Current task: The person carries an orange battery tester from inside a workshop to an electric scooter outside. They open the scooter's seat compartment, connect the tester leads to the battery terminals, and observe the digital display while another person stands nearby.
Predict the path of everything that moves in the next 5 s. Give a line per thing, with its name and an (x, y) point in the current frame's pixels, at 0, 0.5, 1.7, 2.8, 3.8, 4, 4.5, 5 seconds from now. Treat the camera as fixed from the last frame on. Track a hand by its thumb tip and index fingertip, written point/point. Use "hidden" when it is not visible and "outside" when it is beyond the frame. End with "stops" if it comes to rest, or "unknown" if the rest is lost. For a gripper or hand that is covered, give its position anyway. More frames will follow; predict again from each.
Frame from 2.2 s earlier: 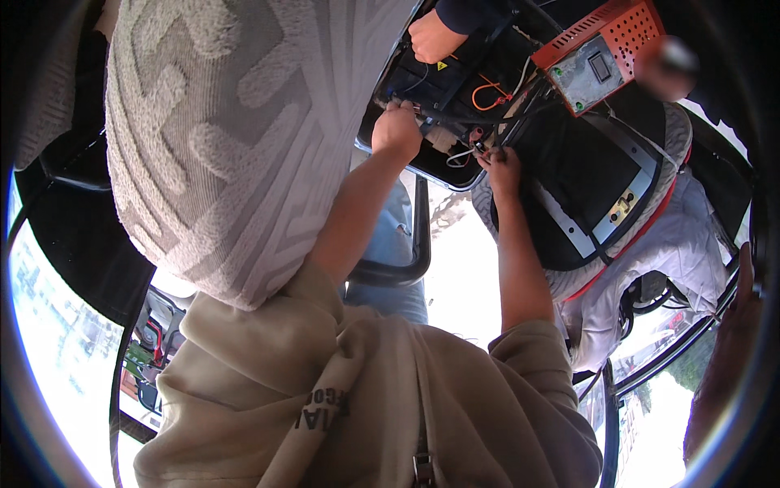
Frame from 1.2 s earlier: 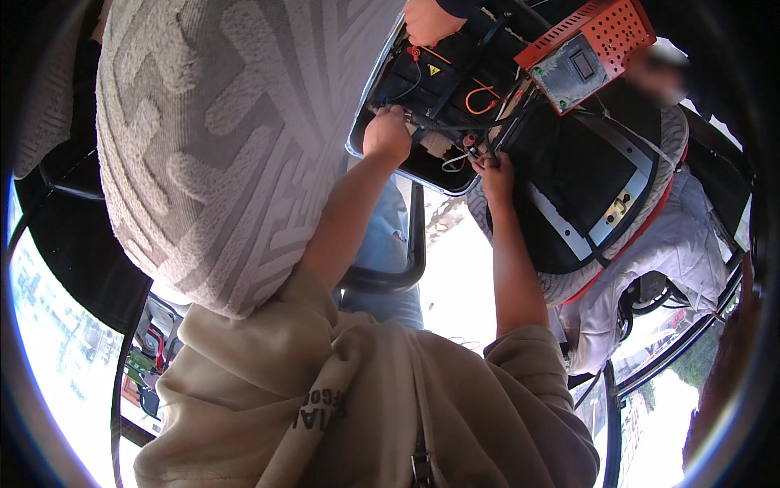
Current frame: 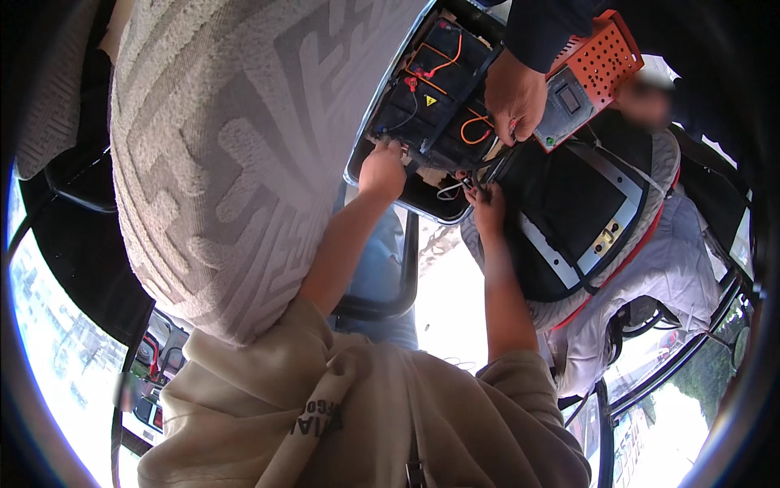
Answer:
red-tipped tester clamp: (470, 183) (471, 184) (472, 186) (458, 195) (444, 197) (445, 197) (444, 196) (449, 192)
left hand: (395, 155)/(395, 152) (395, 155)/(396, 151) (396, 154)/(399, 146) (380, 151)/(380, 149) stops
right hand: (476, 187)/(476, 188) (478, 187)/(477, 189) (476, 189)/(477, 189) (456, 193)/(455, 193) (451, 198)/(456, 195) (454, 198)/(458, 196) (460, 191)/(460, 191) (464, 192)/(465, 193)

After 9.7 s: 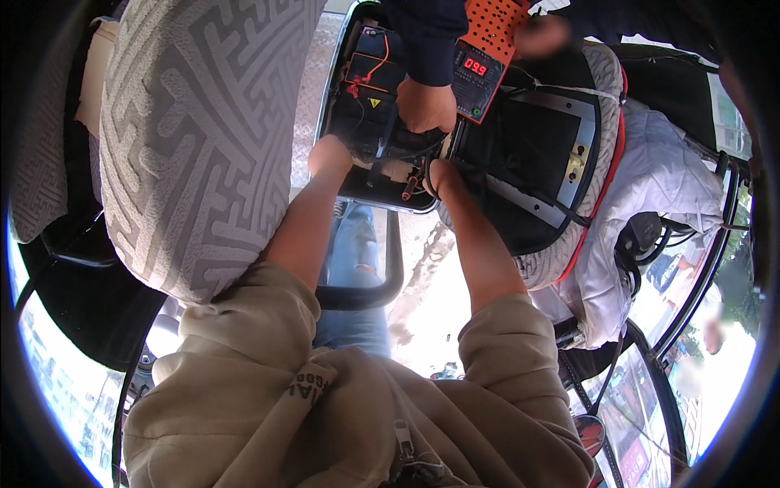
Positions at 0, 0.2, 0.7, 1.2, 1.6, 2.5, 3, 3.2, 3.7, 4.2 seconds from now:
black-handled tester clamp: (356, 154) (355, 155) (359, 156) (358, 158) (358, 158) (356, 159) (386, 159) (397, 182) (421, 168) (429, 166)
red-tipped tester clamp: (414, 182) (415, 182) (416, 183) (418, 182) (418, 182) (418, 180) (422, 202) (420, 202) (416, 191) (410, 190)
left hand: (339, 150)/(335, 149) (339, 148)/(336, 149) (341, 150)/(339, 152) (341, 150)/(339, 152) (339, 151)/(338, 153) (341, 156)/(340, 153) (385, 165)/(388, 158) (413, 162)/(417, 171) (414, 148)/(426, 177) (412, 219)/(403, 216)
right hand: (427, 176)/(429, 173) (428, 178)/(431, 175) (428, 179)/(431, 175) (430, 179)/(433, 176) (431, 179)/(432, 176) (430, 174)/(433, 171) (427, 199)/(424, 202) (414, 184)/(411, 195) (431, 157)/(430, 162) (428, 151)/(429, 161)

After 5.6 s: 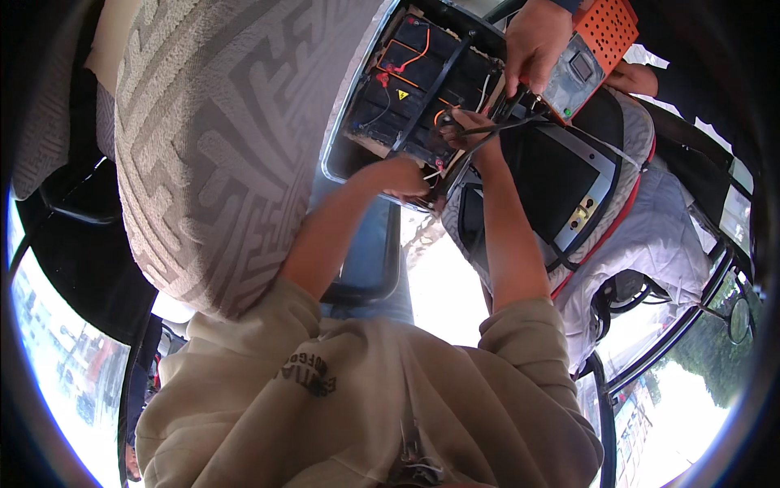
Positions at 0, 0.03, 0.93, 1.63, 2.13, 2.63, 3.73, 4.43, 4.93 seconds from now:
black-handled tester clamp: (452, 126) (446, 124) (463, 157) (441, 194) (398, 175) (449, 156) (469, 137) (459, 157) (477, 136)
red-tipped tester clamp: (429, 195) (435, 195) (392, 90) (395, 107) (394, 109) (388, 100) (387, 99) (406, 127) (404, 115)
left hand: (422, 190)/(409, 195) (424, 193)/(412, 197) (394, 105)/(389, 81) (379, 112)/(377, 100) (379, 110)/(380, 102) (370, 104)/(371, 93) (371, 110)/(369, 98) (392, 133)/(391, 126) (392, 125)/(390, 116)
right hand: (454, 113)/(449, 112) (452, 112)/(443, 113) (474, 146)/(431, 145) (434, 204)/(437, 215) (411, 192)/(403, 184) (447, 162)/(447, 160) (463, 142)/(461, 149) (453, 152)/(455, 159) (467, 130)/(479, 127)

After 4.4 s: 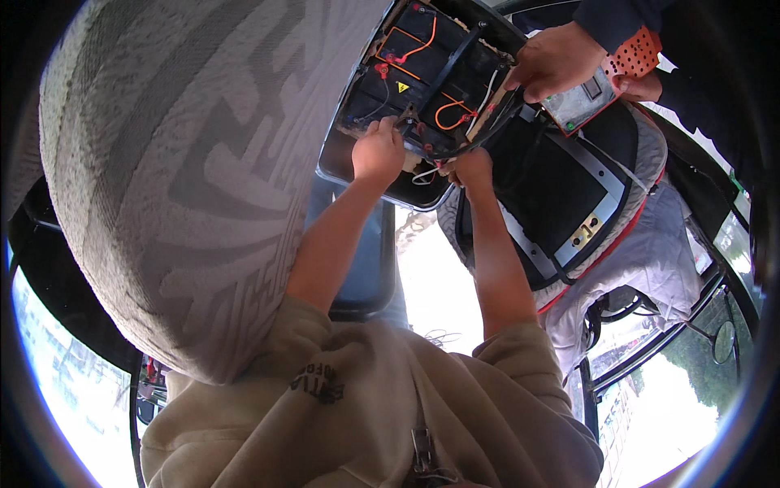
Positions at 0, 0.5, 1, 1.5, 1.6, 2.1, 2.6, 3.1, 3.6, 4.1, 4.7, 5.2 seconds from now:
black-handled tester clamp: (461, 155) (481, 134) (480, 127) (469, 127) (468, 125) (471, 124) (471, 124) (474, 121) stops
red-tipped tester clamp: (408, 123) (408, 110) (403, 105) (398, 108) (397, 107) (398, 108) (397, 107) (388, 86) (384, 89) stops
left hand: (394, 129)/(392, 121) (394, 121)/(393, 111) (389, 118)/(388, 108) (387, 119)/(385, 110) (386, 120)/(384, 111) (387, 120)/(387, 111) (386, 119)/(384, 109) (379, 98)/(374, 89) (373, 99)/(369, 88) (367, 106)/(364, 93) (369, 96)/(370, 89) (367, 100)/(370, 93)
right hand: (455, 149)/(456, 157) (471, 127)/(484, 125) (468, 125)/(469, 121) (454, 127)/(466, 125) (453, 124)/(464, 125) (452, 134)/(460, 130) (450, 123)/(464, 122) (463, 121)/(470, 117) (464, 126)/(467, 126) (464, 124)/(464, 126) (456, 132)/(463, 136) (460, 130)/(462, 137)

